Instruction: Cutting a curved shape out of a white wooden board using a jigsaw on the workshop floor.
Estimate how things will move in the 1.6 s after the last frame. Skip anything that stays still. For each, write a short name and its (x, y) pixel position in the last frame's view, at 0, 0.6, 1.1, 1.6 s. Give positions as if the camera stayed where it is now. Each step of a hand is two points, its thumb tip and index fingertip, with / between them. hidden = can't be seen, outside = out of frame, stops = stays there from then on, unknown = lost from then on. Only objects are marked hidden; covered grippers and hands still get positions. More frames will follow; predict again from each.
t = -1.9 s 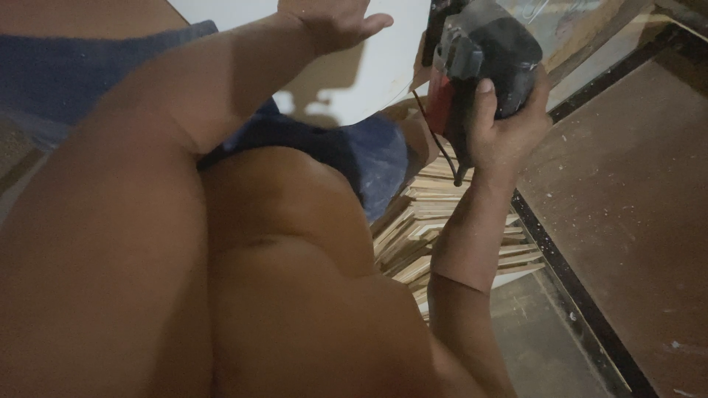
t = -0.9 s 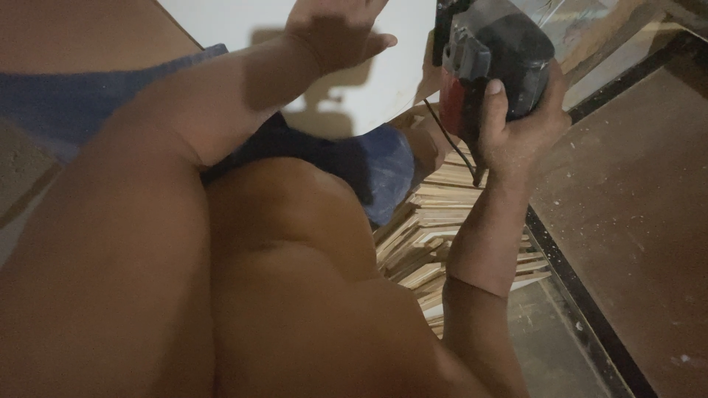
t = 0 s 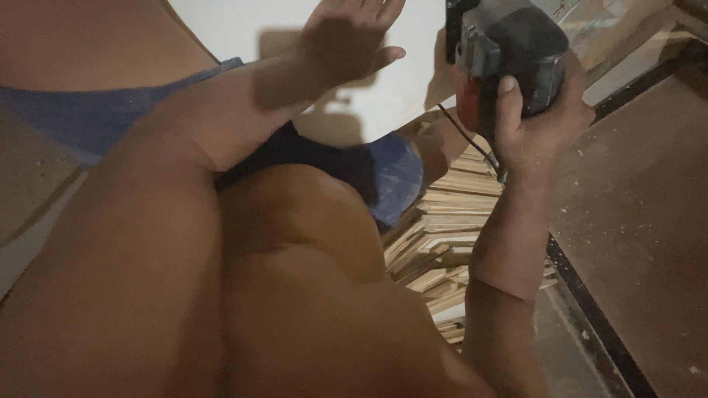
black and red jigsaw: (506, 66) (513, 56) (515, 43) (516, 35)
right hand: (512, 80)/(557, 47) (517, 63)/(561, 27) (520, 54)/(570, 16) (524, 45)/(567, 4)

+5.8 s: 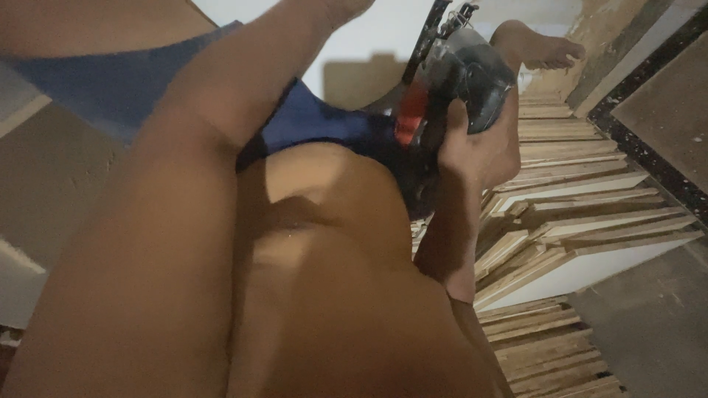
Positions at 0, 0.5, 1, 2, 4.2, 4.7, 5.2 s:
black and red jigsaw: (456, 86) (459, 83) (460, 81) (472, 66) (484, 30) (490, 19) (494, 5)
right hand: (456, 103)/(507, 69) (460, 108)/(505, 77) (461, 108)/(505, 71) (478, 89)/(512, 68) (498, 41)/(527, 17) (502, 32)/outside (508, 18)/outside

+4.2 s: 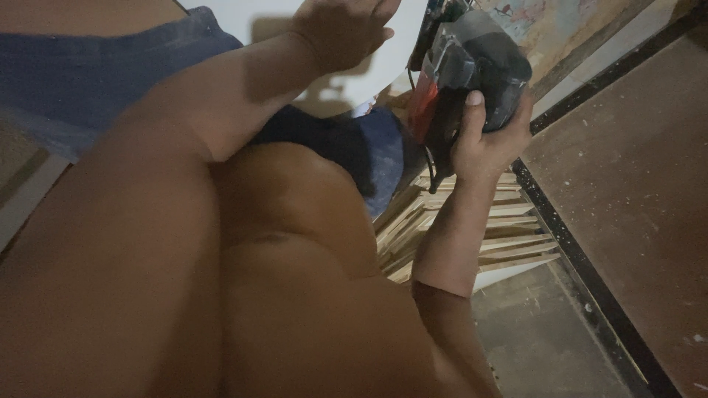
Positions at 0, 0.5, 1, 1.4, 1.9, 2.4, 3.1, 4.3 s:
black and red jigsaw: (467, 81) (473, 72) (480, 62) (486, 54) (492, 44) (497, 30) (508, 11) outside
white wooden board: hidden (322, 41) (321, 39) (323, 39) (324, 36) (311, 24) (316, 26) (346, 34)
right hand: (479, 96)/(502, 79) (483, 89)/(521, 65) (492, 79)/(524, 58) (499, 71)/(530, 45) (505, 62)/(543, 30) (509, 54)/(549, 14) (519, 25)/outside outside

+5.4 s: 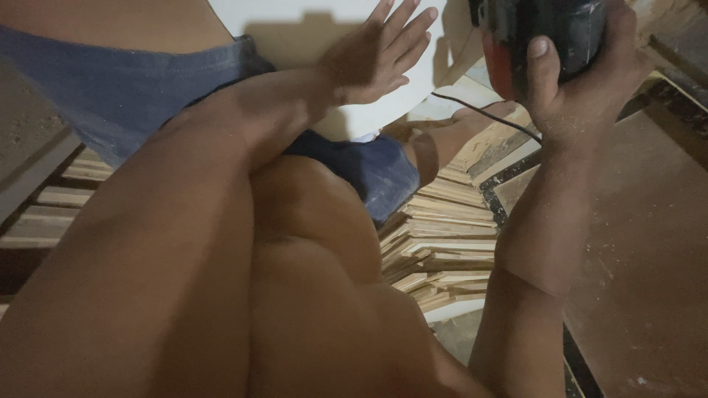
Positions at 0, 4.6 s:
black and red jigsaw: (539, 39) (473, 131)
right hand: (544, 36)/(581, 9) (480, 146)/(515, 132)

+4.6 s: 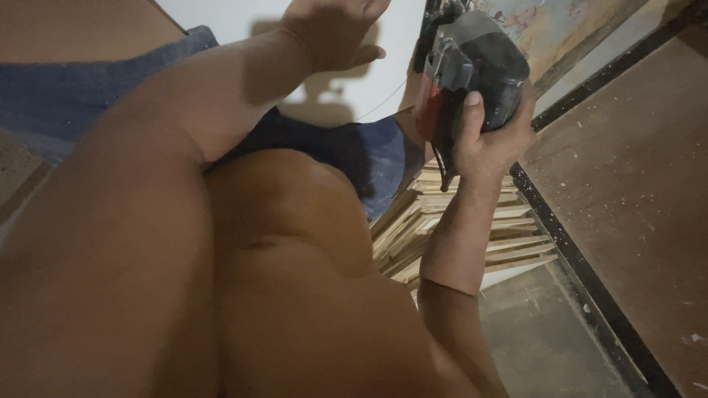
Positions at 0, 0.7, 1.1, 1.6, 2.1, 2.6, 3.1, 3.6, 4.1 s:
black and red jigsaw: (469, 82) (477, 67) (482, 60) (486, 49) (491, 44) (493, 39) (498, 37) (502, 30) (505, 23)
right hand: (479, 98)/(518, 74) (484, 85)/(525, 58) (488, 78)/(529, 48) (488, 71)/(537, 42) (492, 64)/(534, 24) (493, 54)/(540, 13) (496, 49)/(546, 6) (500, 39)/outside (501, 35)/outside

